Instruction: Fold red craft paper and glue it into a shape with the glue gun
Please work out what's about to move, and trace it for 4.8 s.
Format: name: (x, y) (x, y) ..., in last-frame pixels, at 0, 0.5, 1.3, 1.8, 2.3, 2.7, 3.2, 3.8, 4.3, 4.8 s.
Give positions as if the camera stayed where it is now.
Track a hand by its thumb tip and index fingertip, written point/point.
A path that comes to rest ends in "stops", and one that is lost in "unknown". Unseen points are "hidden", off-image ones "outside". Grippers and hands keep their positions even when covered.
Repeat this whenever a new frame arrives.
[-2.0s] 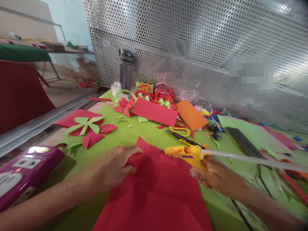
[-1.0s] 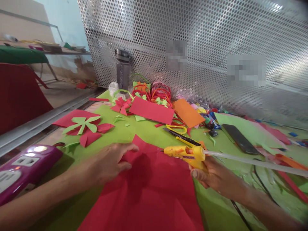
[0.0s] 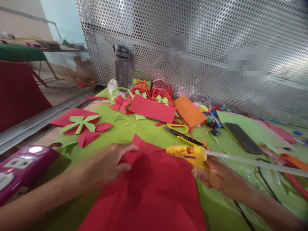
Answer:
yellow hot glue gun: (195, 155) (197, 158) (197, 160) (195, 157) (197, 156) (213, 152) (245, 166) (233, 156) stops
large red craft paper sheet: (148, 189) (149, 190) (149, 190) (148, 191) (148, 194) (149, 192) (146, 184) (148, 195) (147, 195) (151, 194)
left hand: (128, 163)/(138, 152) (129, 163)/(137, 152) (127, 163)/(137, 151) (128, 162)/(137, 151) (128, 164)/(137, 151) (127, 162)/(136, 149) (130, 157)/(136, 138) (126, 162)/(133, 134) (136, 155)/(136, 141) (144, 160)/(150, 153)
right hand: (191, 174)/(196, 179) (192, 175)/(197, 179) (192, 177)/(194, 176) (190, 174)/(193, 174) (191, 170)/(188, 163) (209, 159)/(210, 143) (240, 173)/(240, 157) (182, 174)/(176, 159) (138, 202)/(147, 177) (135, 210)/(147, 185)

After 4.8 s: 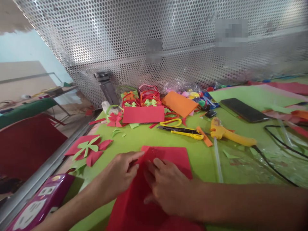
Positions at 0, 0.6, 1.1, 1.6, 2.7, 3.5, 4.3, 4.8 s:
large red craft paper sheet: (153, 189) (156, 186) (157, 188) (159, 188) (159, 190) (159, 191) (165, 191) (166, 195)
left hand: (139, 162)/(147, 155) (141, 162)/(152, 158) (141, 160)/(151, 163) (143, 162)/(154, 161) (144, 165)/(151, 167) (148, 165)/(151, 169) (149, 170)/(151, 174) (147, 169)/(151, 173)
right hand: (142, 205)/(151, 183) (148, 204)/(155, 194) (146, 215)/(154, 204) (147, 218)/(156, 208) (151, 213)/(157, 207) (151, 207)/(153, 201) (167, 148)/(156, 151) (166, 145)/(157, 145)

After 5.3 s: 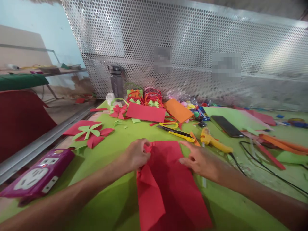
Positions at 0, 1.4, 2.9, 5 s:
large red craft paper sheet: (168, 182) (172, 173) (164, 177) (157, 176)
left hand: (147, 156)/(151, 149) (153, 157)/(155, 151) (146, 167)/(144, 168) (140, 171)/(145, 159)
right hand: (181, 159)/(179, 143) (174, 155)/(174, 146) (164, 155)/(150, 145) unknown

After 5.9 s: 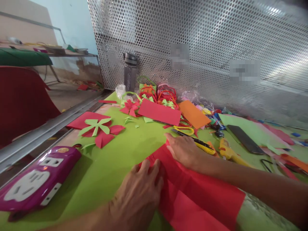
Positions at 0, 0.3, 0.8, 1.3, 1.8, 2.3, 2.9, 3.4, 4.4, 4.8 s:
large red craft paper sheet: (190, 189) (188, 188) (179, 197) (173, 199) (170, 197) stops
left hand: (157, 183)/(160, 177) (161, 188)/(162, 174) (159, 183)/(162, 176) (158, 190)/(162, 170) (161, 188)/(163, 171) (163, 190)/(162, 172) (163, 189)/(161, 172) (162, 189)/(163, 170) (165, 189)/(163, 171) (162, 187)/(163, 171)
right hand: (170, 146)/(167, 135) (183, 155)/(179, 140) (179, 168)/(166, 153) (173, 174)/(161, 165) (171, 175)/(160, 164) (170, 180)/(161, 166) (169, 178)/(161, 166) (170, 175)/(161, 168) stops

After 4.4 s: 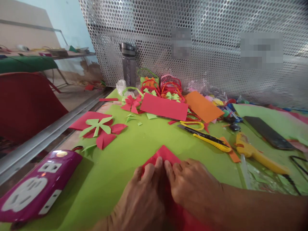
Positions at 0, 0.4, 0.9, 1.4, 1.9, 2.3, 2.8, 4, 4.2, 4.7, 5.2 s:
large red craft paper sheet: (176, 200) (176, 201) (177, 201) (177, 201) (177, 201) (191, 198) (192, 204) (176, 201) (174, 196) (170, 182) (168, 178)
left hand: (172, 192)/(170, 171) (169, 190)/(170, 172) (168, 192)/(171, 170) (169, 192)/(170, 168) (165, 189)/(167, 168) (160, 183)/(165, 167) (155, 178)/(165, 164) (150, 162)/(166, 146) (149, 161)/(166, 146) (151, 160)/(164, 150) (150, 163)/(164, 149)
right hand: (180, 175)/(166, 167) (178, 175)/(167, 169) (177, 178)/(168, 172) (175, 177)/(166, 170) (176, 176)/(169, 174) (174, 166)/(170, 166) (172, 159)/(163, 152) (173, 155)/(171, 155) (174, 153)/(173, 154) (176, 155)/(172, 154) (173, 153)/(169, 154)

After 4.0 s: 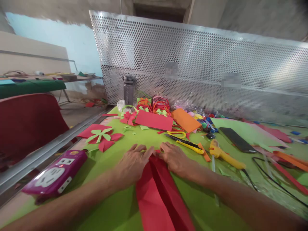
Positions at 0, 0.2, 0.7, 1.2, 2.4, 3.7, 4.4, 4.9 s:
large red craft paper sheet: (160, 194) (158, 189) (156, 179) (155, 176) (158, 190) (163, 192) (163, 194) (164, 196)
left hand: (140, 162)/(154, 149) (140, 162)/(154, 150) (141, 160)/(152, 153) (141, 165)/(153, 153) (141, 155)/(138, 151) (158, 159)/(153, 162) (161, 162)/(155, 166) (160, 165)/(155, 167)
right hand: (159, 157)/(158, 158) (159, 155)/(160, 157) (162, 157)/(159, 157) (159, 156)/(157, 158) (161, 151)/(157, 145) (158, 153)/(159, 160) (162, 159)/(162, 166) (160, 159)/(161, 166)

